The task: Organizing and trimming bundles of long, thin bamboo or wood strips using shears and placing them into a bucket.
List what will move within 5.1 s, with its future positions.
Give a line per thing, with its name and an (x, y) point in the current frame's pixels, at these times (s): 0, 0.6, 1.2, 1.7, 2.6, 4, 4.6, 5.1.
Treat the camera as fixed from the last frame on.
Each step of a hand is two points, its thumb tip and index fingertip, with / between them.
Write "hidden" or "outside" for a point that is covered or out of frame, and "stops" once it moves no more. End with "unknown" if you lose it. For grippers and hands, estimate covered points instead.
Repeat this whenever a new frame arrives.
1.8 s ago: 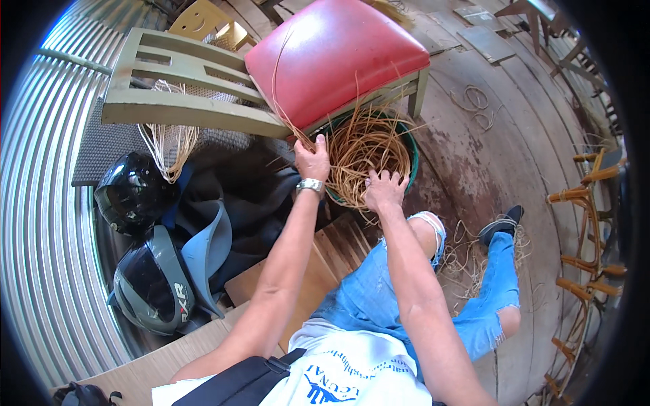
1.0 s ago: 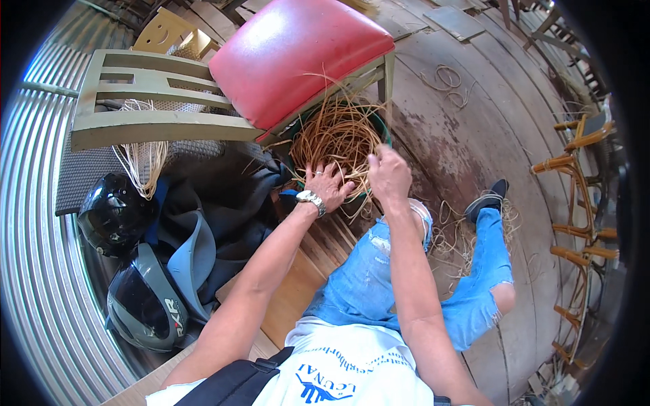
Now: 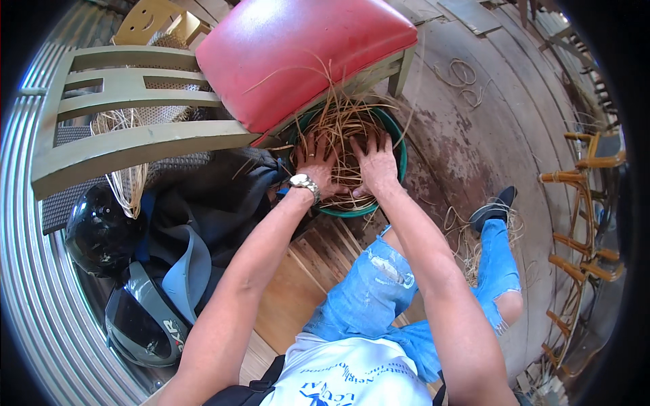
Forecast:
coiled bundle of thin brown strips: (345, 152) (343, 167) (338, 159) (345, 158) (340, 156) (346, 154) stops
left hand: (346, 190)/(337, 141) (329, 165)/(326, 146) (300, 176)/(274, 176) (298, 143)/(294, 137) (331, 197)/(334, 182) (368, 192)/(353, 178) stops
right hand: (358, 193)/(356, 135) (357, 186)/(356, 170) (357, 196)/(361, 169) (359, 199)/(365, 173) (351, 176)/(353, 136) (363, 132)/(387, 107) (389, 152)/(393, 151) (380, 112)/(380, 114)

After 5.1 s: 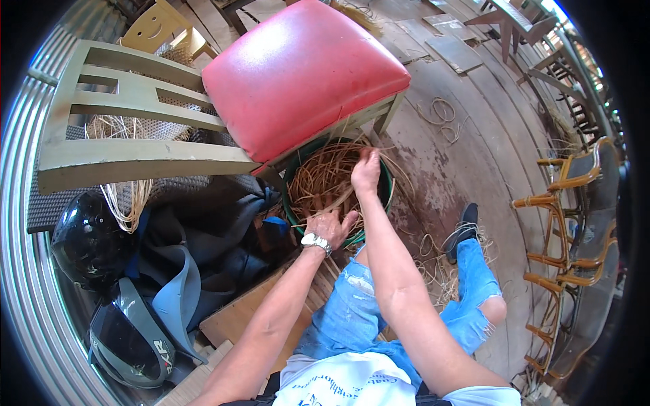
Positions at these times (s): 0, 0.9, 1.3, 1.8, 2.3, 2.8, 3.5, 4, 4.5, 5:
left hand: (355, 218)/(339, 210) (326, 189)/(320, 175) (323, 204)/(318, 180) (325, 208)/(323, 181) (318, 193)/(324, 179) (336, 226)/(337, 193) (340, 223)/(336, 218) (343, 222)/(334, 214) (357, 225)/(338, 211) (346, 224)/(332, 216)
right hand: (366, 149)/(366, 150) (339, 198)/(341, 180) (331, 196)/(342, 169) (339, 215)/(330, 172) (333, 229)/(348, 196) (349, 236)/(358, 208) (360, 145)/(364, 130) (347, 199)/(348, 197) (347, 185)/(342, 186) (342, 206)/(344, 187)

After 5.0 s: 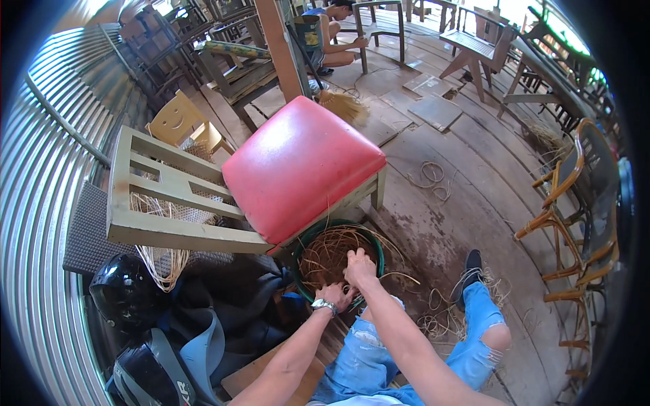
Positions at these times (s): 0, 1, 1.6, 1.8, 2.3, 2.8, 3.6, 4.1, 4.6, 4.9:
left hand: (354, 291)/(342, 286) (341, 291)/(339, 286) (353, 286)/(342, 279) (359, 291)/(344, 278) (350, 288)/(337, 284) (350, 294)/(335, 277) (359, 280)/(353, 267) (345, 266)/(345, 258) (357, 260)/(357, 247) (346, 274)/(350, 258)
right hand: (349, 276)/(350, 260) (347, 272)/(349, 265) (441, 260)/(444, 257) (398, 252)/(410, 232) (371, 245)/(379, 238) (360, 252)/(361, 254) (379, 273)/(389, 261) (360, 263)/(363, 259) (359, 263)/(362, 258) (353, 267)/(352, 249)

